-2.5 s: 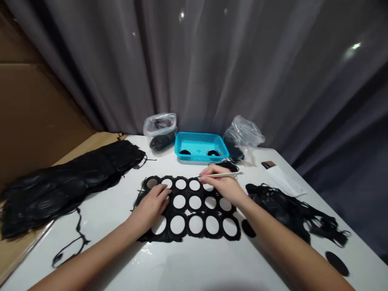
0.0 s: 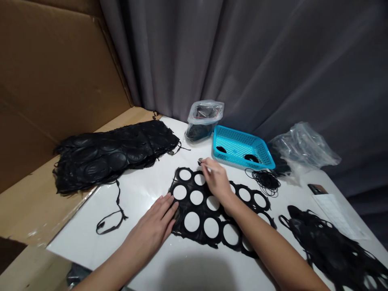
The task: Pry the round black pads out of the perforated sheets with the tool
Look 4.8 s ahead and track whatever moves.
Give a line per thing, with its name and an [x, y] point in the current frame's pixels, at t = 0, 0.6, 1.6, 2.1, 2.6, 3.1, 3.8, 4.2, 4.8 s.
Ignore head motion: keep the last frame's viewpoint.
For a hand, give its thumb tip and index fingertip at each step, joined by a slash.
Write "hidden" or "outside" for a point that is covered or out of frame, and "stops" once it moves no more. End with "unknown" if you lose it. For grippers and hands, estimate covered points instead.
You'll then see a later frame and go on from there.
white pen-like prying tool: [210, 168] [189, 214] [179, 244] outside [335, 267] [307, 260] [326, 231] [311, 223] [296, 227]
round black pad: hidden [169, 218] [171, 218] [365, 263] hidden hidden hidden hidden hidden
left hand: [174, 220]/[179, 204] [166, 251]/[174, 234] [163, 249]/[174, 234] [174, 236]/[178, 226] [255, 262]/[274, 253] [252, 264]/[280, 259] [258, 264]/[281, 248] [259, 242]/[271, 224] [259, 242]/[269, 225]
right hand: [199, 172]/[196, 175] [175, 222]/[179, 228] [179, 217]/[173, 222] [361, 252]/[362, 262] [302, 252]/[299, 255] [284, 252]/[290, 261] [306, 218]/[301, 221] [291, 213]/[291, 218] [276, 221]/[277, 225]

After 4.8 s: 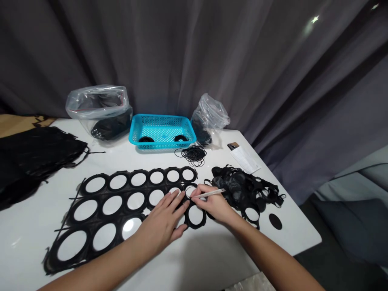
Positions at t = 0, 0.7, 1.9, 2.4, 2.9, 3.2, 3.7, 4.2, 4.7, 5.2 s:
white pen-like prying tool: [208, 194] [221, 158] [223, 153] [201, 173] [198, 185] [223, 151] [187, 174] [184, 191] [202, 154] [197, 171]
bunch of thin black rings: hidden hidden hidden hidden hidden hidden [173, 177] [172, 177] [187, 162] [177, 179]
left hand: [185, 223]/[191, 203] [185, 221]/[190, 200] [187, 212]/[191, 194] [188, 212]/[191, 195] [187, 211]/[191, 195] [186, 211]/[191, 194] [173, 209]/[175, 190] [173, 209]/[174, 190] [172, 199]/[175, 181] [174, 175]/[175, 158]
right hand: [194, 197]/[195, 200] [208, 160]/[211, 164] [208, 156]/[209, 160] [189, 177]/[191, 180] [195, 175]/[193, 177] [209, 153]/[213, 158] [174, 181]/[175, 184] [173, 189]/[171, 190] [189, 160]/[195, 163] [184, 182]/[192, 181]

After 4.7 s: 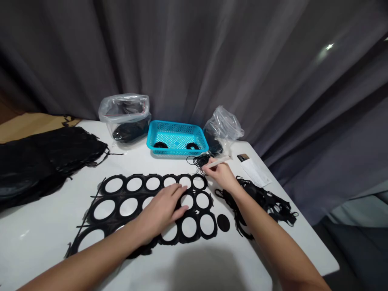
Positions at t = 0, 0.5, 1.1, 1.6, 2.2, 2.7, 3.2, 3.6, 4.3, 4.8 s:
white pen-like prying tool: [217, 162] [216, 180] [205, 205] [199, 228] [216, 199] [212, 232] [223, 209] [216, 221] [210, 235] [211, 236]
bunch of thin black rings: [202, 169] [194, 185] [193, 202] [188, 203] [196, 208] [193, 229] [200, 219] [200, 227] hidden hidden
left hand: [187, 204]/[190, 186] [192, 181]/[192, 164] [177, 231]/[186, 214] [176, 231]/[187, 214] [177, 256]/[189, 238] [175, 262]/[190, 245] [178, 262]/[190, 243] [189, 223]/[199, 216] [176, 261]/[190, 243] [173, 261]/[190, 243]
right hand: [204, 167]/[210, 171] [204, 189]/[210, 188] [190, 209]/[194, 214] [188, 214]/[187, 217] [197, 207]/[204, 208] [197, 229]/[203, 236] [202, 217]/[209, 217] [203, 231]/[207, 226] [193, 238]/[195, 244] [192, 238]/[195, 244]

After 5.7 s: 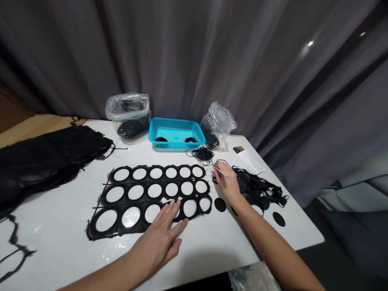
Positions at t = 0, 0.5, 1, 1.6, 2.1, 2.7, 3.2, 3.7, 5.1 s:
white pen-like prying tool: [219, 171] [193, 196] [188, 218] [189, 218] [189, 211] [189, 227] [202, 172] [204, 174] [187, 187]
bunch of thin black rings: hidden hidden [174, 212] [176, 203] [176, 207] [173, 211] [194, 173] [190, 182] [179, 176]
left hand: [173, 236]/[189, 221] [164, 246]/[172, 227] [162, 244]/[173, 226] [161, 243]/[172, 226] [162, 243]/[172, 226] [162, 243]/[172, 225] [161, 242]/[172, 227] [160, 236]/[171, 224] [165, 218]/[173, 202]
right hand: [213, 169]/[213, 175] [176, 207]/[184, 208] [173, 221]/[176, 227] [183, 205]/[179, 208] [174, 219]/[180, 223] [173, 225]/[176, 229] [196, 174]/[196, 179] [191, 176]/[197, 177] [183, 180]/[180, 183]

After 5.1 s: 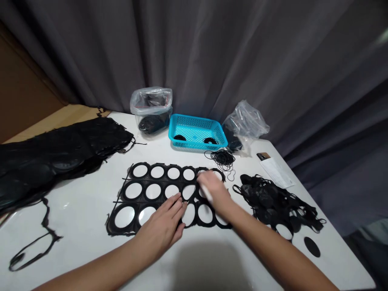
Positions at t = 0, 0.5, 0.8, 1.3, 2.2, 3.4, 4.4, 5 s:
white pen-like prying tool: [206, 192] [214, 162] [219, 166] [202, 170] [196, 187] [185, 176] [169, 172] [167, 177]
bunch of thin black rings: [198, 178] [198, 173] [206, 176] [196, 167] [190, 173] [173, 174] [156, 174] [155, 175]
left hand: [182, 221]/[191, 206] [184, 201]/[190, 192] [186, 204]/[190, 189] [186, 204]/[187, 185] [186, 206]/[188, 186] [171, 203]/[172, 186] [159, 205]/[157, 185] [159, 206]/[156, 186]
right hand: [202, 183]/[199, 185] [200, 170]/[206, 171] [213, 173]/[215, 173] [189, 175]/[191, 177] [191, 178]/[189, 181] [173, 180]/[175, 184] [155, 178]/[161, 182] [156, 182]/[158, 185]

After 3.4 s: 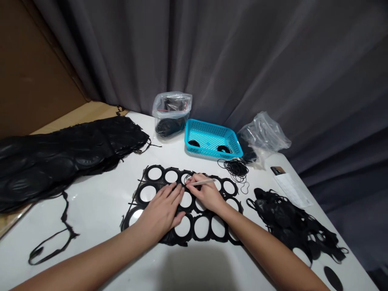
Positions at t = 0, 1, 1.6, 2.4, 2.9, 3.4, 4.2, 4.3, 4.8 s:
white pen-like prying tool: [201, 183] [185, 177] [183, 182] [180, 161] [168, 176] [178, 150] [164, 196] stops
bunch of thin black rings: [189, 179] [172, 177] [171, 178] [166, 166] [152, 176] [173, 145] [145, 199] [146, 199] [148, 186]
left hand: [185, 209]/[186, 191] [172, 209]/[171, 189] [172, 211]/[170, 189] [162, 206]/[159, 189] [157, 207]/[156, 190] [156, 208]/[156, 190] [147, 234]/[148, 211] stops
right hand: [188, 185]/[190, 190] [171, 182]/[176, 186] [171, 185]/[173, 189] [165, 167]/[173, 171] [155, 182]/[157, 185] [176, 149]/[173, 153] [148, 205]/[152, 210] [148, 205]/[151, 210] [155, 185]/[155, 190]

